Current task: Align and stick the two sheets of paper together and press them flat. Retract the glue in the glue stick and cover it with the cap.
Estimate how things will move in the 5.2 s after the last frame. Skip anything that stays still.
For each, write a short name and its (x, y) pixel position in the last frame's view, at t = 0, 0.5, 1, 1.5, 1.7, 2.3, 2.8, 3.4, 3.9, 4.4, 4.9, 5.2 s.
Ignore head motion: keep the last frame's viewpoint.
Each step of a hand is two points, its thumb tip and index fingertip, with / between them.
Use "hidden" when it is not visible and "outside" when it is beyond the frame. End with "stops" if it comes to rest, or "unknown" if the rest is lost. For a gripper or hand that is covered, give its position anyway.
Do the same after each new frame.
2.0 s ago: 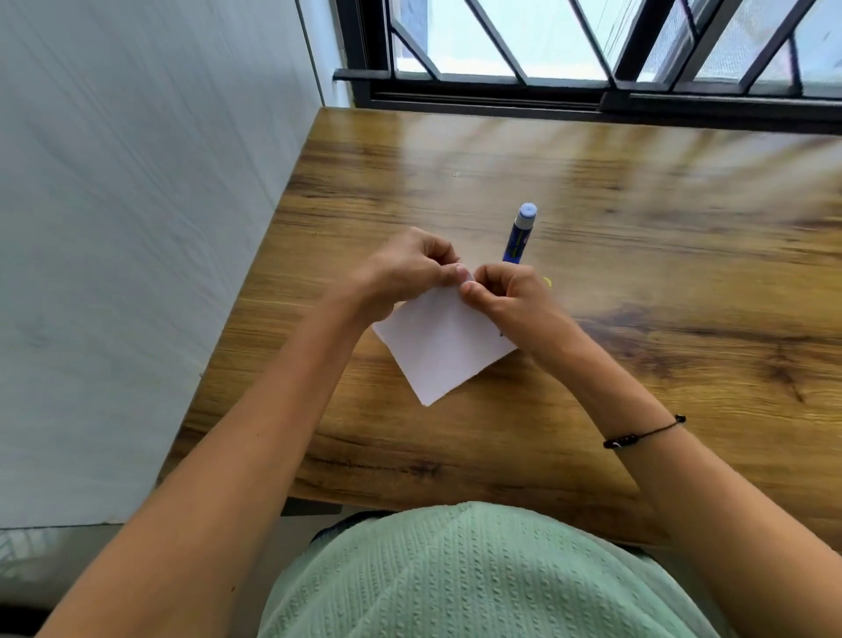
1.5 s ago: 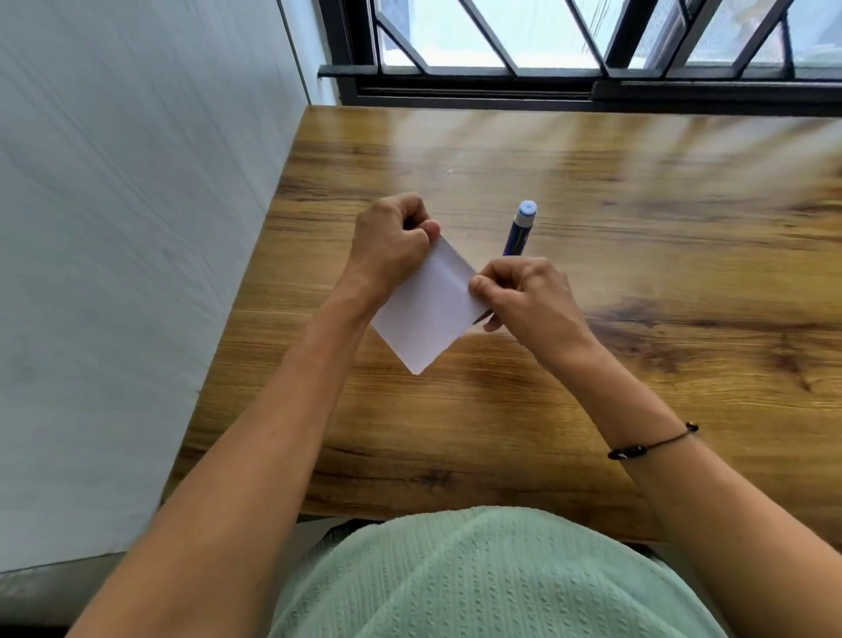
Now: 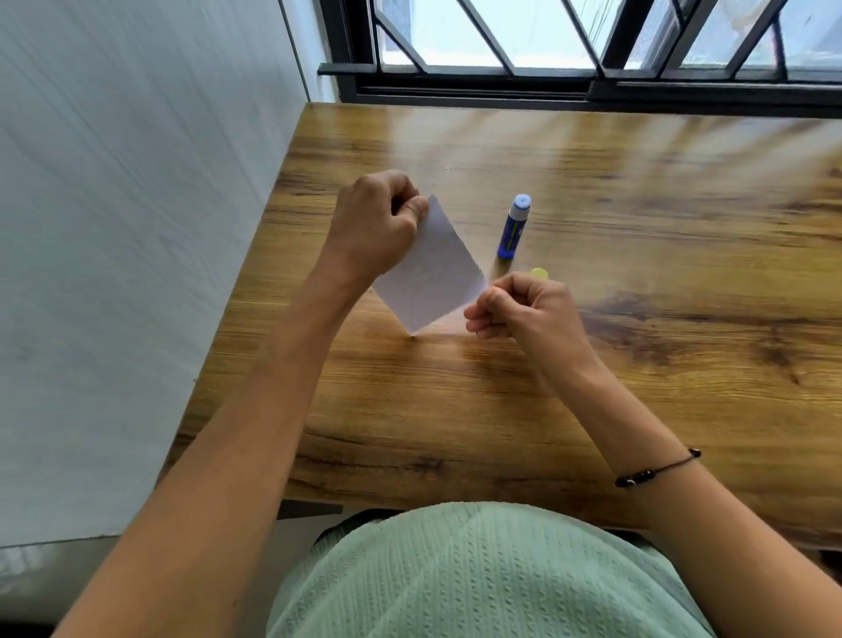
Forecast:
two white paper sheets stuck together: (426, 267) (437, 273) (453, 269) (436, 286) (444, 299) (421, 245) (438, 283) (412, 248) (442, 284) (457, 332) (438, 335) (446, 335)
left hand: (423, 194)/(422, 213) (398, 213)/(399, 203) (465, 194)/(458, 202) (402, 220)/(401, 216) (465, 234)/(467, 221) (401, 156)/(403, 174) (462, 220)/(459, 218) (370, 175)/(381, 194) (405, 245)/(401, 235) (402, 315)/(414, 299) (421, 356)/(421, 290) (430, 361)/(421, 291)
right hand: (483, 290)/(477, 302) (477, 258)/(479, 272) (475, 228)/(487, 243) (484, 258)/(484, 267) (472, 247)/(478, 252) (479, 250)/(478, 268) (458, 227)/(467, 238) (491, 253)/(491, 268) (483, 229)/(478, 256) (486, 289)/(485, 266) (422, 346)/(442, 284) (435, 333)/(468, 276)

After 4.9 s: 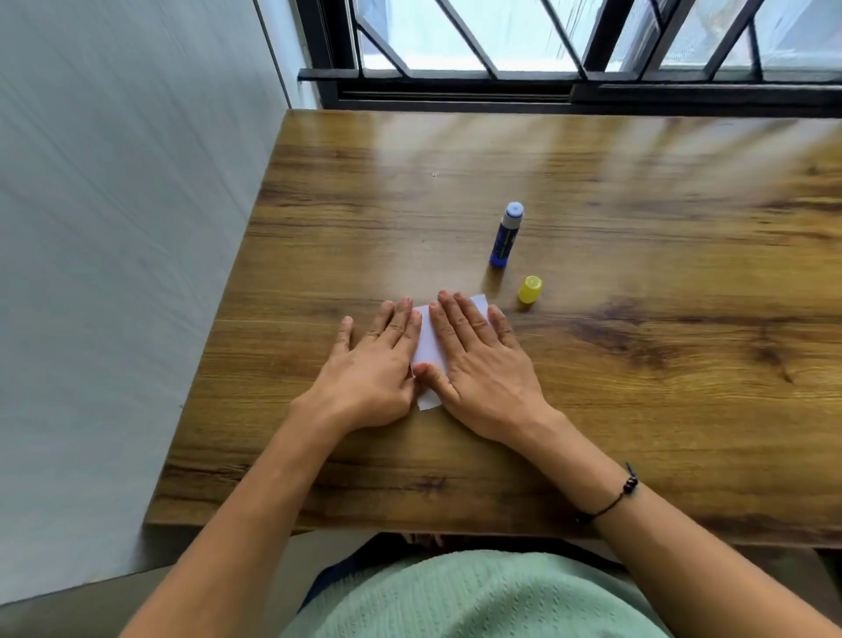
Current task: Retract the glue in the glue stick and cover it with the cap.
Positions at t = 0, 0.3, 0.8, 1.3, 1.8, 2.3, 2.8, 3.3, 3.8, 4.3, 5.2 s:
two white paper sheets stuck together: (434, 349) (443, 349) (464, 353) stops
blue glue stick: (505, 237) (505, 237) (505, 237) (526, 174) (536, 134) (544, 128) (522, 138) (521, 135) (529, 126) (525, 139) (517, 158)
left hand: (417, 370)/(415, 302) (427, 374)/(415, 303) (508, 249)/(493, 213) (512, 205)/(505, 207) (493, 177)/(501, 183) (488, 181)/(498, 188) (481, 187)/(487, 181) (485, 185)/(485, 180) (484, 185)/(488, 177) (479, 184)/(485, 181) (475, 195)/(478, 187)
right hand: (419, 360)/(436, 296) (432, 348)/(462, 287) (542, 235)/(535, 210) (540, 189)/(525, 195) (507, 206)/(476, 225) (521, 210)/(468, 220) (495, 216)/(473, 216) (486, 225)/(476, 218) (490, 224)/(485, 220) (490, 221)/(469, 226) (476, 238)/(470, 229)

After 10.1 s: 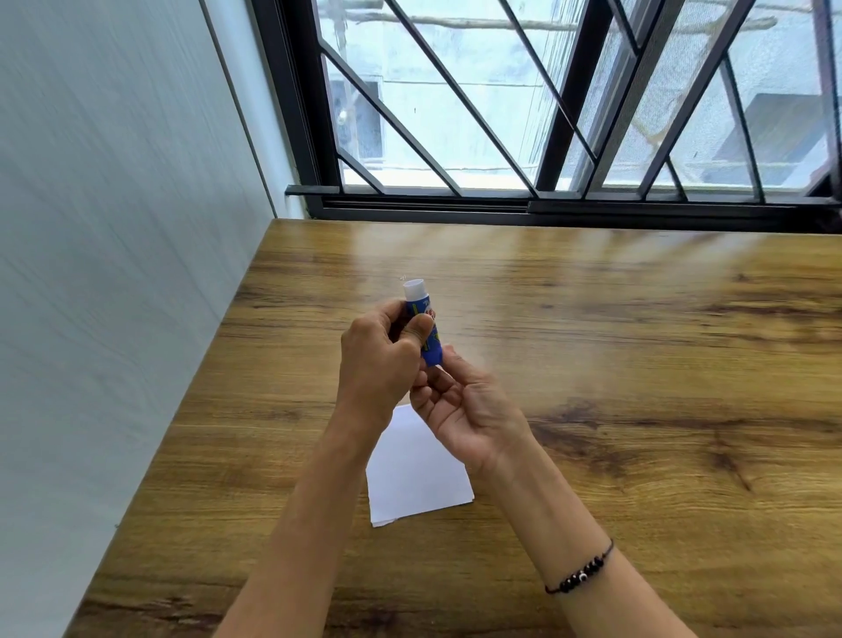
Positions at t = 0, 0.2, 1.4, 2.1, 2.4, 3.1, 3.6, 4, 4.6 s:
left hand: (422, 311)/(429, 309) (419, 315)/(428, 307) (421, 313)/(428, 306) (422, 310)/(429, 310) (423, 312)/(430, 305) (421, 313)/(428, 308) (422, 310)/(431, 308) (420, 309)/(429, 311) (434, 333)/(436, 327)
right hand: (434, 345)/(413, 351) (425, 352)/(423, 345) (427, 348)/(418, 343) (441, 336)/(415, 350) (430, 348)/(426, 344) (426, 352)/(426, 346) (434, 343)/(417, 347) (435, 341)/(413, 352) (488, 381)/(483, 367)

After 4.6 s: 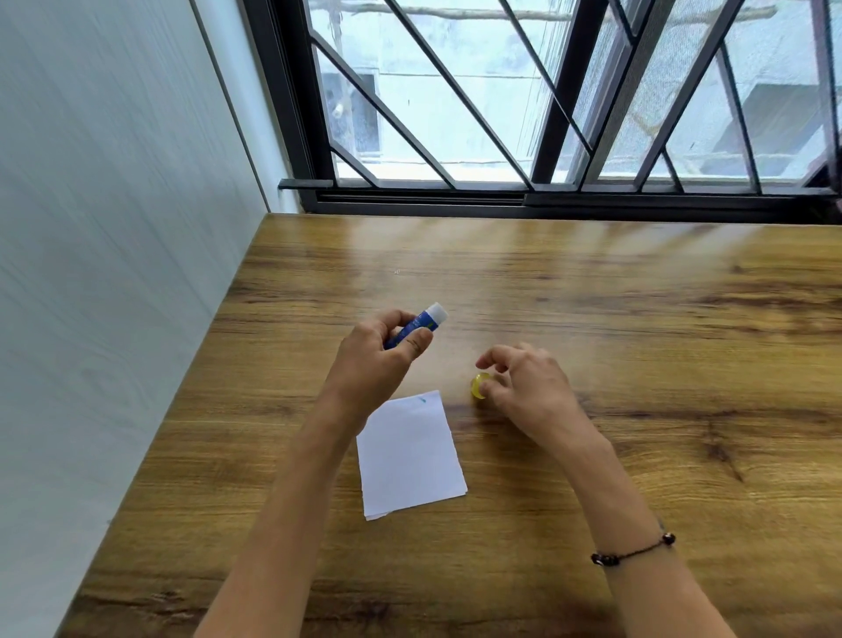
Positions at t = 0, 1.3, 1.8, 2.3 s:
blue glue stick: (412, 330) (431, 346) (456, 367) (452, 376)
yellow glue stick cap: (480, 385) (463, 338) (462, 341) (459, 351)
left hand: (427, 327)/(428, 320) (439, 343)/(445, 348) (458, 372)/(461, 374) (455, 373)/(453, 381)
right hand: (481, 374)/(477, 360) (464, 334)/(457, 327) (441, 346)/(457, 338) (444, 357)/(452, 337)

